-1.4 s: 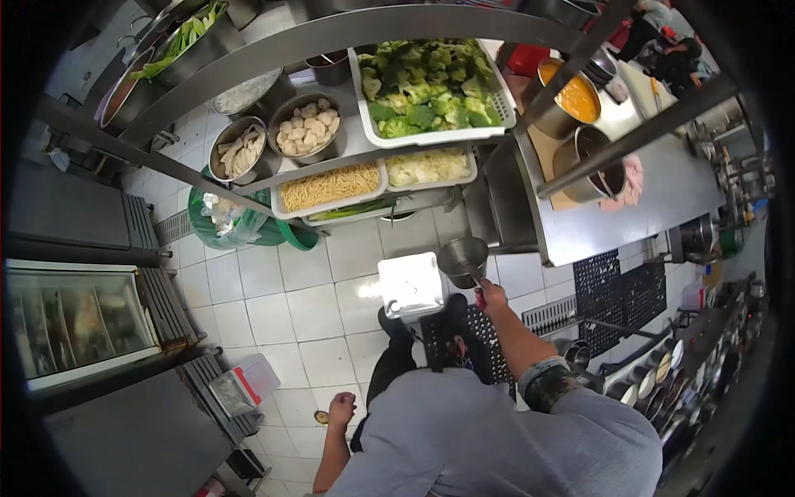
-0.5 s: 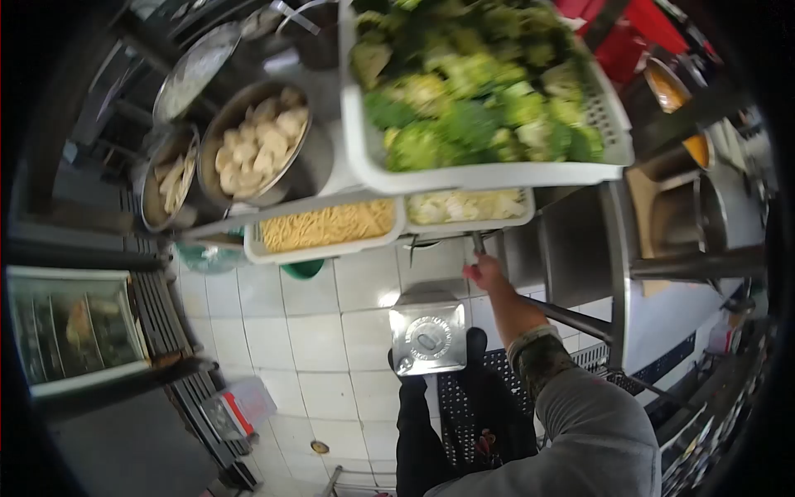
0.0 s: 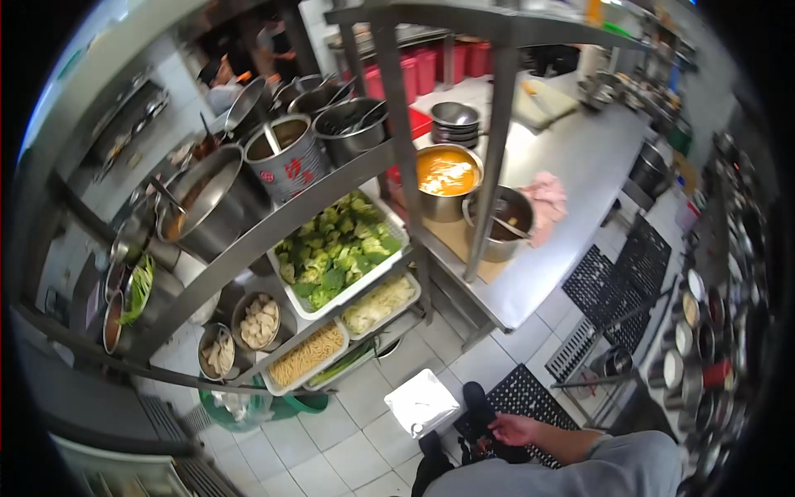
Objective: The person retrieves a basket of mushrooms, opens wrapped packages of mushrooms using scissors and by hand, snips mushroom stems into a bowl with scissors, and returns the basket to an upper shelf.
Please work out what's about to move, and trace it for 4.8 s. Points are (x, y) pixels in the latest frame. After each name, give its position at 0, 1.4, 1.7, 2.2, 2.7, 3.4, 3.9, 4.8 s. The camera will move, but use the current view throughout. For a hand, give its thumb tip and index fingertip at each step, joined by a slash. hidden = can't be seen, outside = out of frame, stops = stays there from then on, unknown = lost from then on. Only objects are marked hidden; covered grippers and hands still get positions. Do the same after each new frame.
left hand: (391, 496)/(393, 496) (470, 483)/(461, 479) (498, 466)/(488, 463) (513, 424)/(504, 424) (644, 280)/(646, 250) unknown
right hand: (500, 421)/(491, 437) outside outside outside (622, 384)/(620, 381) (666, 118)/(660, 116) unknown

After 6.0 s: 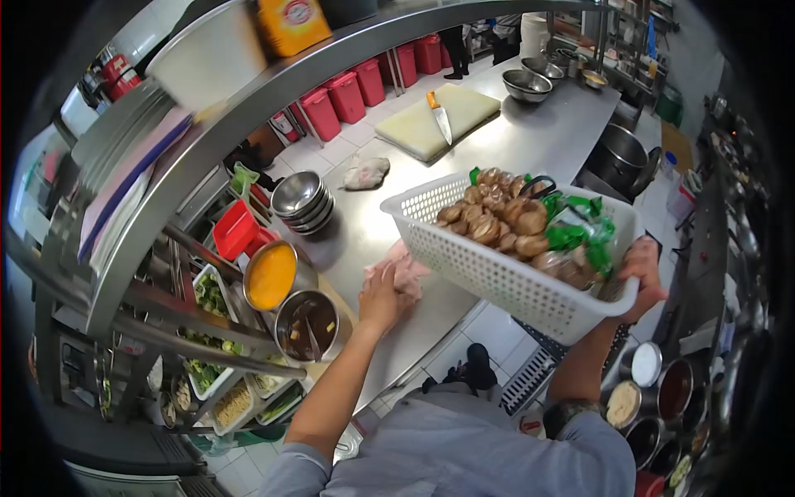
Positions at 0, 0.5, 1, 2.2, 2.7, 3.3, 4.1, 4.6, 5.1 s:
white plastic basket of mushrooms: (515, 248) (492, 234) (455, 241) (463, 211) stops
pink cloth: (404, 273) (361, 264) (354, 119) (387, 160) stops
small steel bowl: (297, 194) (297, 194) (297, 194) (266, 194) (342, 259) (361, 277) stops
black-handled scissors: (537, 188) (537, 188) (537, 188) (537, 188) (458, 159) (504, 165) (571, 170) (556, 194) (490, 246)
green and clear plastic mushroom bag: (494, 184) (494, 184) (494, 184) (494, 184) (494, 184) (494, 184) (460, 160) (460, 144) (458, 229)
left hand: (403, 297)/(393, 266) (350, 260)/(342, 246) (339, 117)/(331, 107) (238, 176)/(234, 180) (336, 244)/(334, 244) (410, 271)/(400, 258) (479, 169)/(474, 155) (438, 127)/(431, 129) (432, 260)/(432, 259)
right hand: (663, 303)/(621, 274) (555, 270)/(551, 261) (503, 288)/(513, 285) (485, 203)/(489, 199) (468, 176)/(471, 171) (518, 201)/(520, 193) (559, 232)/(554, 220) (549, 256)/(542, 242) (502, 293)/(496, 297)

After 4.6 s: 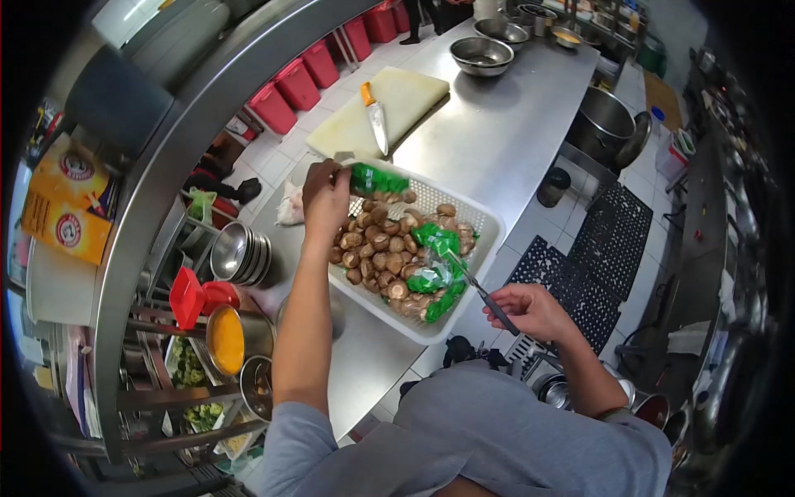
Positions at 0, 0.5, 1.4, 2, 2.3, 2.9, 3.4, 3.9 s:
black-handled scissors: (483, 294) (432, 347) (415, 361) (397, 353) (400, 359) (391, 327) (439, 335) (421, 266)
green and clear plastic mushroom bag: (376, 184) (383, 295) (371, 320) (370, 317) (369, 312) (372, 299) (362, 303) (361, 312)
left hand: (344, 168)/(338, 169) (362, 326)/(364, 321) (373, 348)/(378, 358) (359, 342)/(363, 350) (348, 338)/(354, 343) (361, 332)/(365, 331) (325, 319)/(318, 304) (334, 312)/(345, 298)
right hand: (493, 323)/(488, 301) (430, 378)/(430, 371) (395, 380)/(407, 389) (382, 369)/(390, 382) (386, 372)/(394, 386) (371, 332)/(380, 347) (432, 368)/(444, 369) (401, 293)/(399, 266)

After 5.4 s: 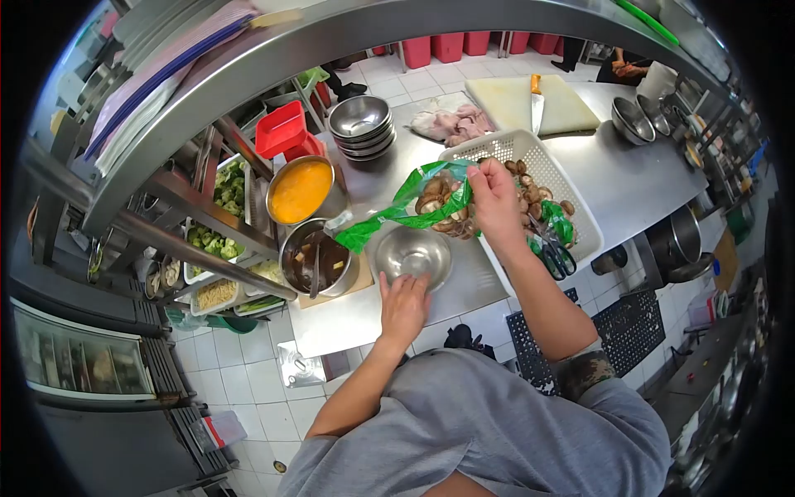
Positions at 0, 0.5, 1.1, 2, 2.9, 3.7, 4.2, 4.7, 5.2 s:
small steel bowl: (412, 258) (422, 273) stops
green and clear plastic mushroom bag: (429, 201) (407, 212) (410, 201) (409, 201) (408, 194) (405, 185) (395, 190) (389, 194) (386, 192)
left hand: (428, 298)/(426, 272) (386, 213)/(411, 199) (397, 195)/(389, 167) (394, 203)/(390, 185) (383, 200)/(376, 190) (383, 187)/(376, 174) (374, 191)/(370, 180) (370, 201)/(363, 188) (367, 197)/(356, 180)
right hand: (468, 168)/(474, 184) (443, 198)/(450, 188) (416, 206)/(399, 179) (417, 193)/(422, 190) (405, 190)/(407, 176) (424, 175)/(426, 167) (416, 174)/(417, 174) (407, 167)/(411, 167) (402, 164)/(399, 157)

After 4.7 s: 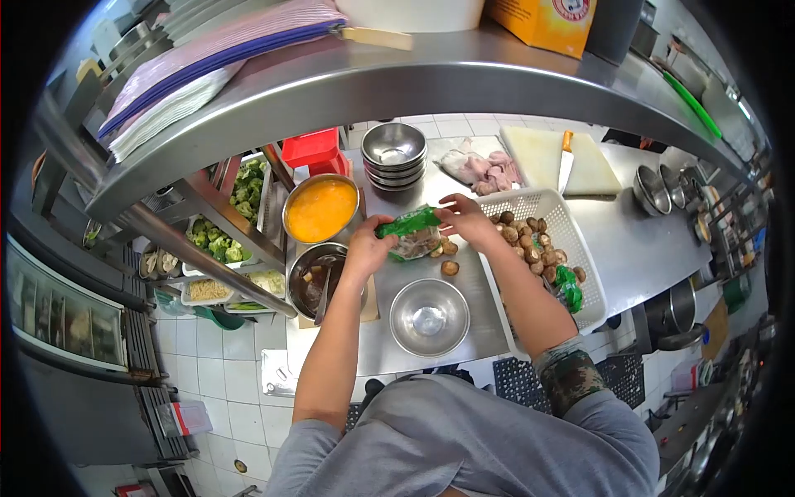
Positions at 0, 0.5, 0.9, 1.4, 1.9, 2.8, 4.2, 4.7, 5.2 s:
green and clear plastic mushroom bag: (414, 234) (413, 232) (406, 232) (411, 243) (409, 240) (413, 254) (407, 245) (420, 226) (407, 233)
left hand: (393, 238)/(388, 222) (392, 233)/(383, 212) (386, 222)/(384, 220) (389, 221)/(386, 220) (391, 221)/(391, 220) (392, 215)/(391, 212) (386, 218)/(383, 217) (371, 207)/(369, 204) (378, 205)/(372, 198)
right hand: (437, 210)/(440, 210) (435, 208)/(433, 201) (425, 224)/(424, 214) (433, 229)/(434, 225) (419, 225)/(420, 219) (424, 220)/(423, 217) (419, 219)/(417, 212) (444, 205)/(438, 195) (441, 213)/(444, 209)

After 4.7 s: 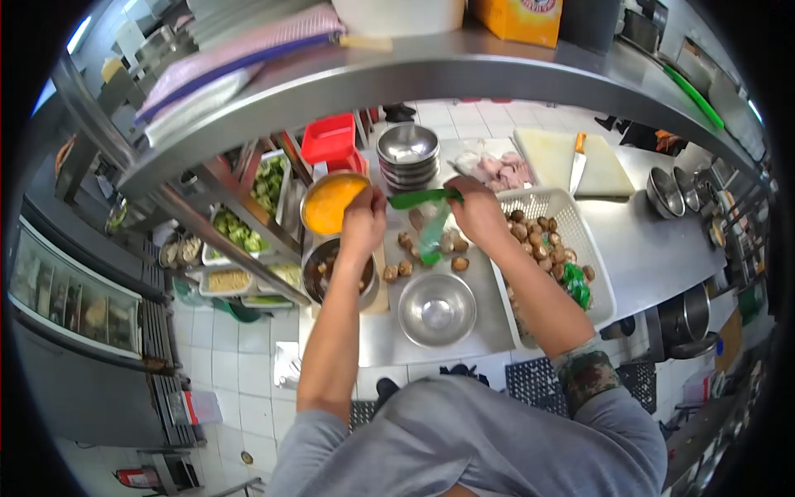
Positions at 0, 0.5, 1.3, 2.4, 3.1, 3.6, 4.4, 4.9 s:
black-handled scissors: (565, 299) (565, 299) (550, 305) (313, 446) hidden hidden (292, 484) outside
green and clear plastic mushroom bag: (429, 220) (416, 226) (249, 305) (171, 388) (156, 285) (98, 274) hidden hidden
left hand: (381, 199)/(379, 196) (387, 197)/(382, 191) (213, 323)/(203, 314) (167, 399)/(169, 398) (159, 295)/(157, 294) (91, 299)/(93, 298) (60, 417)/(58, 417) unknown
right hand: (450, 199)/(445, 189) (448, 207)/(451, 203) (556, 323)/(571, 300) (337, 445)/(349, 450) (313, 485)/(324, 489) (268, 473)/(276, 476) (307, 491)/(302, 489) outside

